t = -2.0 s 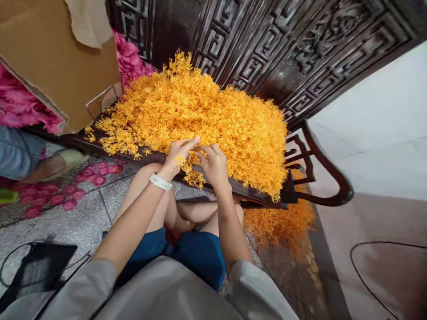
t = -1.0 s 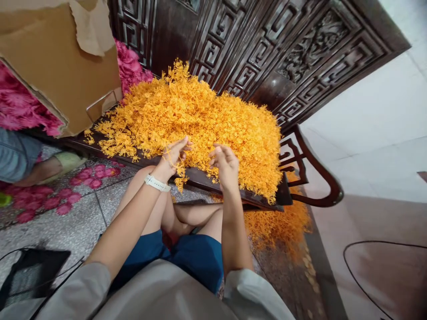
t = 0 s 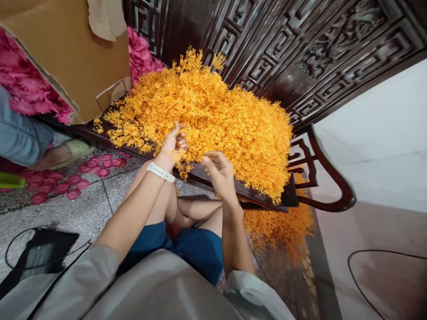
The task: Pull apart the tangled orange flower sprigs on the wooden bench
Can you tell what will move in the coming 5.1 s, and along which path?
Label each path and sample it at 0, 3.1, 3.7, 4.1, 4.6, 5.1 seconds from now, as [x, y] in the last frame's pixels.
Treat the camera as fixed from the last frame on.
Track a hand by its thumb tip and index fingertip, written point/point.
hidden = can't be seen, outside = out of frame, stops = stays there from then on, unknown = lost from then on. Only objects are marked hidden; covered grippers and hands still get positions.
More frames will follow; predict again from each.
orange flower sprig: [179, 157] [179, 158] [181, 160] [181, 163] [178, 162] [205, 176]
left hand: [179, 113]/[183, 126] [177, 118]/[183, 127] [177, 122]/[186, 127] stops

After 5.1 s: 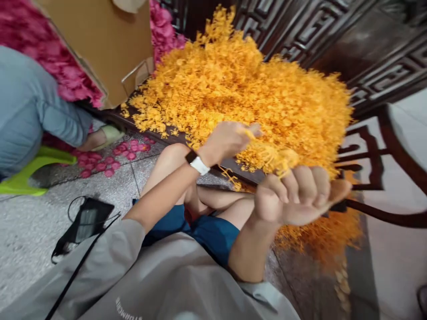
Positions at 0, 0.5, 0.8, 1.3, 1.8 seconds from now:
orange flower sprig: [225, 165] [260, 185] [262, 186] [227, 152] [238, 166]
right hand: [349, 177]/[300, 190] [337, 214]/[298, 219] [320, 212]/[292, 219] [233, 177]/[263, 159] [245, 217]/[254, 195]

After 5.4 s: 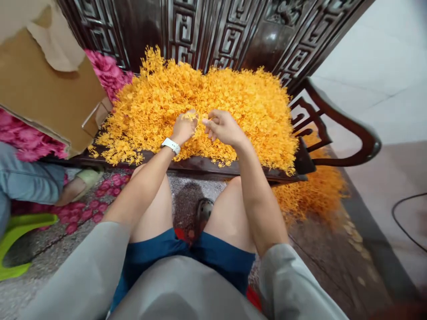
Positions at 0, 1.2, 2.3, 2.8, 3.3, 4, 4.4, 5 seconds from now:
orange flower sprig: [193, 119] [174, 109] [178, 105] [171, 116] [167, 116] [199, 118] [194, 114] [182, 99]
left hand: [199, 121]/[196, 119] [178, 87]/[176, 94] [188, 100]/[177, 92] [173, 93]/[168, 93] [179, 99]/[172, 94] [207, 124]/[204, 117] [203, 106]/[197, 114] [188, 86]/[185, 96]
right hand: [198, 120]/[205, 119] [208, 98]/[193, 116] [201, 96]/[203, 110] [179, 119]/[188, 133] [175, 137]/[185, 142] [206, 95]/[204, 108] [208, 97]/[211, 100] [237, 95]/[220, 103]

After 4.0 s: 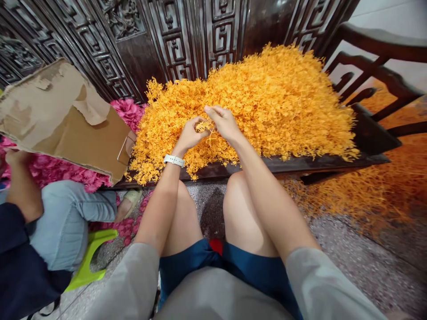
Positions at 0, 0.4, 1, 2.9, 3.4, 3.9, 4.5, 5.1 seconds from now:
orange flower sprig: [203, 127] [198, 125] [184, 115] hidden [208, 121] [206, 119] [187, 127] [193, 120]
left hand: [213, 130]/[209, 124] [203, 115]/[201, 124] [185, 102]/[187, 111] unknown
right hand: [200, 105]/[205, 116] [204, 106]/[210, 106] [234, 93]/[221, 105] [192, 141]/[192, 125] [208, 116]/[208, 118] [206, 107]/[208, 115] [190, 133]/[189, 130] [199, 127]/[204, 113]

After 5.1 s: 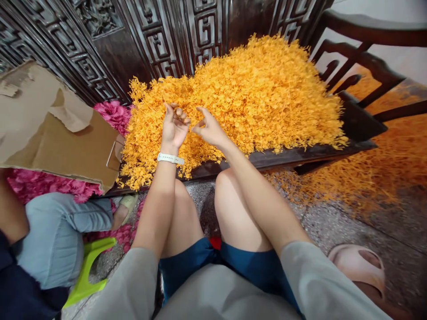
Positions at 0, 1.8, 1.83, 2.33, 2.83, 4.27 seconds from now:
orange flower sprig: [180, 118] [169, 120] [169, 119] [183, 117] [172, 119] [175, 124]
left hand: [166, 94]/[180, 103] [169, 107]/[167, 109] [169, 107]/[166, 110] [185, 102]/[179, 109] [174, 100]/[171, 110] unknown
right hand: [188, 126]/[192, 111] [202, 99]/[201, 92] [207, 98]/[207, 90] [191, 102]/[196, 121] [209, 83]/[199, 102] [174, 111]/[181, 120]

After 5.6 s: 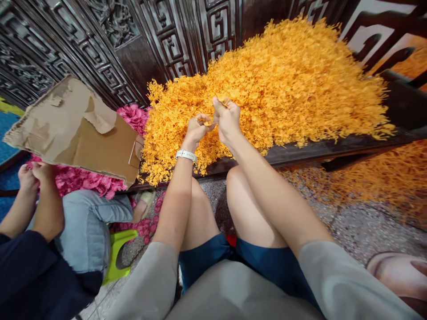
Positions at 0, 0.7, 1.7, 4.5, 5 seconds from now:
orange flower sprig: [209, 120] [214, 120] [232, 131] [218, 133] [213, 129]
left hand: [215, 127]/[208, 120] [218, 124]/[209, 120] [218, 131]/[225, 126] [215, 132]/[214, 133] [209, 129]/[210, 132]
right hand: [204, 87]/[212, 100] [217, 89]/[221, 101] [232, 81]/[230, 103] [220, 85]/[223, 100] [223, 87]/[225, 106]

